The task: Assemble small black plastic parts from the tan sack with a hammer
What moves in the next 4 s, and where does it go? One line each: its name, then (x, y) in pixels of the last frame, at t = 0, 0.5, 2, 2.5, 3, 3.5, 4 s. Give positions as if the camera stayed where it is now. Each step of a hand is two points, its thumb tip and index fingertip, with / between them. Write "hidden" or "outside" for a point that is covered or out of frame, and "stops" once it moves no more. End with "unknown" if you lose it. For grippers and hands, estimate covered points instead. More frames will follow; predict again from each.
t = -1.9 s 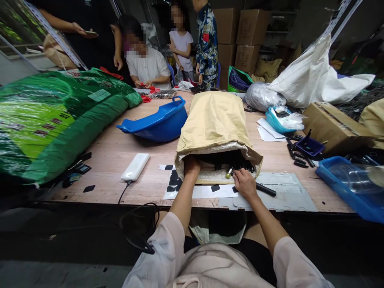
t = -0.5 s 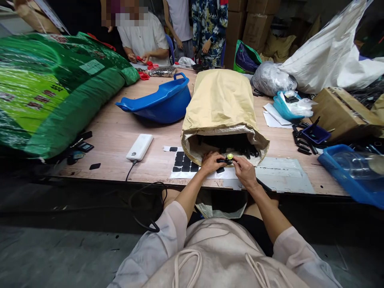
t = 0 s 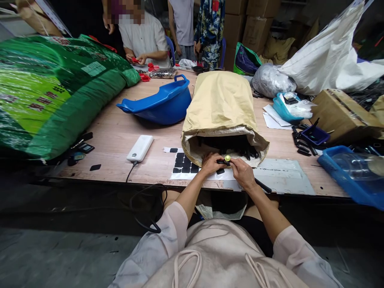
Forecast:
small hammer with yellow tip and black handle: (248, 175) (254, 175) (257, 168) stops
right hand: (232, 162)/(228, 160) (239, 161)/(235, 158) (241, 161)/(239, 158) stops

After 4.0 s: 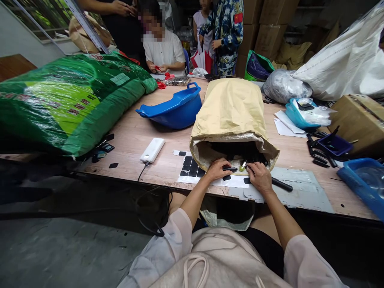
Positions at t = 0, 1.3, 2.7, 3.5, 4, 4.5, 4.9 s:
small hammer with yellow tip and black handle: (266, 178) (257, 184) (268, 177) stops
left hand: (231, 172)/(231, 168) (230, 171)/(233, 167) (233, 172)/(233, 169) (234, 215)/(239, 210) (250, 199)/(251, 198) unknown
right hand: (249, 167)/(246, 165) (239, 170)/(235, 166) (251, 169)/(246, 166) stops

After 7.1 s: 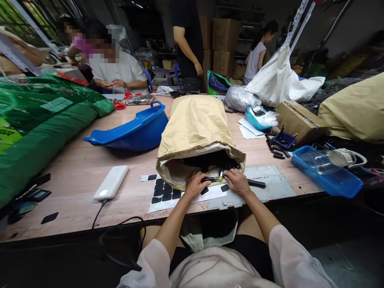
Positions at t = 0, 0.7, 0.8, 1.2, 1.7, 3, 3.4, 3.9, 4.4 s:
small hammer with yellow tip and black handle: (242, 179) (242, 181) (242, 180) (243, 181) (242, 180) (234, 188) (234, 187) (241, 185) (242, 182)
right hand: (226, 176)/(223, 175) (226, 177)/(224, 175) (226, 177)/(224, 175) (226, 176)/(224, 175) (226, 177)/(223, 175) (217, 179)/(211, 173) (217, 178)/(211, 172) (225, 174)/(220, 169) (226, 178)/(222, 174)

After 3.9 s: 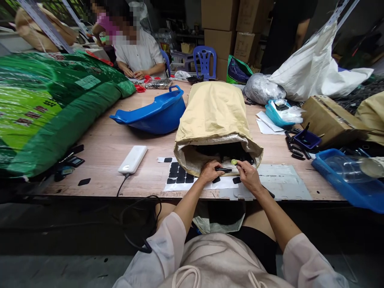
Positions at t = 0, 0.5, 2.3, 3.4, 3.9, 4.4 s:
small black plastic part: (223, 170) (221, 171) (241, 216) hidden hidden hidden
left hand: (223, 172)/(222, 169) (221, 171)/(219, 172) (234, 214)/(233, 213) unknown

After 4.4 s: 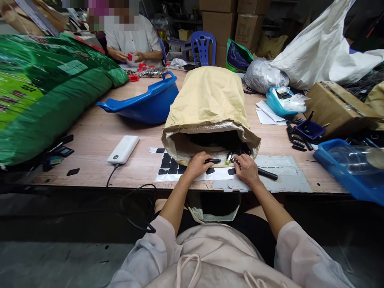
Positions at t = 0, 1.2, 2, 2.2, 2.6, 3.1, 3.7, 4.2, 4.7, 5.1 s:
small hammer with yellow tip and black handle: (253, 169) (240, 174) (242, 175) (247, 173) (253, 168) stops
left hand: (212, 163)/(213, 160) (218, 165)/(219, 161) (218, 165)/(219, 161) (218, 165)/(218, 162) (219, 168)/(221, 166) (216, 193)/(219, 187) (216, 216)/(213, 212) (202, 137)/(202, 134) unknown
right hand: (236, 161)/(233, 158) (224, 161)/(218, 156) (227, 162)/(222, 157) (230, 160)/(225, 155) (237, 160)/(232, 157) stops

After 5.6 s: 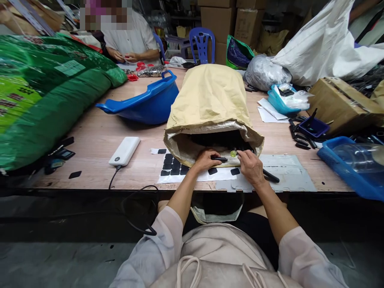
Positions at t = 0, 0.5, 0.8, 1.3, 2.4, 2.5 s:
small hammer with yellow tip and black handle: (255, 167) (243, 171) (247, 174) (256, 167) stops
right hand: (238, 156)/(235, 151) (226, 160)/(221, 155) (231, 160)/(227, 155) (238, 160)/(234, 158) stops

